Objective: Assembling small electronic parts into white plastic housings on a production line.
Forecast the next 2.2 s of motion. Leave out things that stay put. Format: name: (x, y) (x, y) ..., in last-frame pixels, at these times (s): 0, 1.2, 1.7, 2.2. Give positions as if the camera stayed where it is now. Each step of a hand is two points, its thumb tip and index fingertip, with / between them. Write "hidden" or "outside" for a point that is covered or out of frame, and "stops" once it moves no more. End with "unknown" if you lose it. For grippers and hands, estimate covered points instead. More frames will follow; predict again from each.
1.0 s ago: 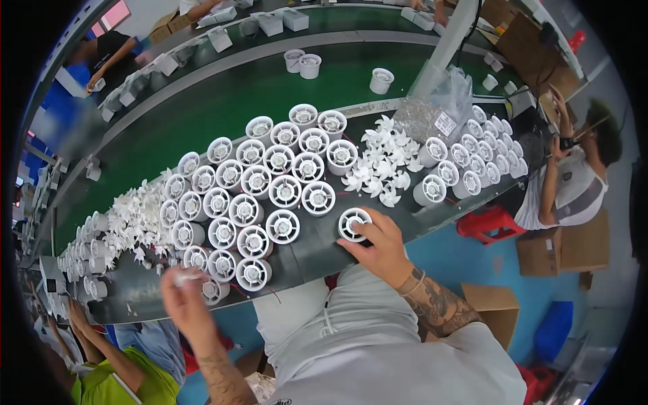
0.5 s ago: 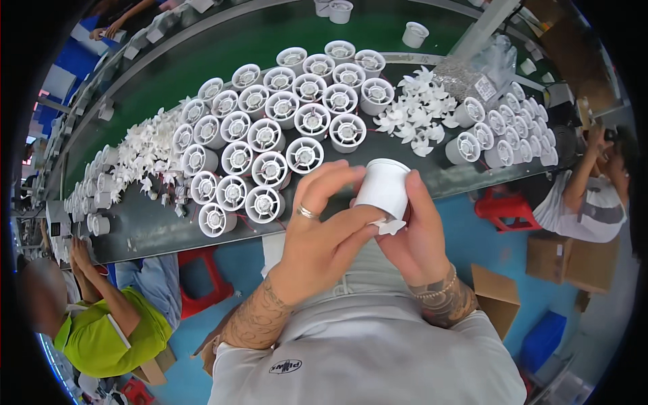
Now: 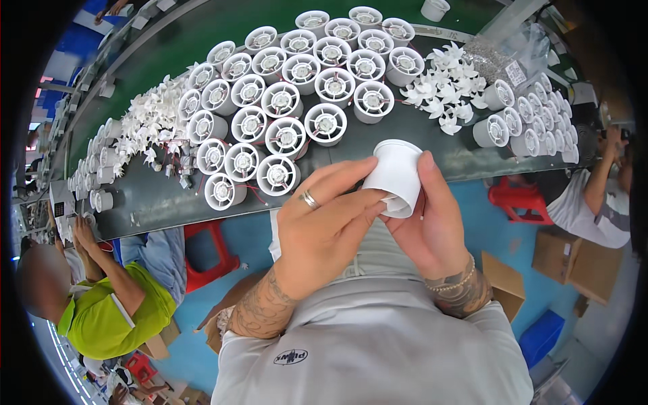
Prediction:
white cylindrical plastic fan housing: (394, 178) (485, 188) (555, 146) hidden
left hand: (375, 207)/(377, 193) (398, 235)/(410, 205) (368, 228)/(377, 206) (161, 191)/(155, 185)
right hand: (433, 153)/(387, 147) (498, 187)/(497, 189) (554, 150)/(560, 150) (492, 53)/(490, 33)

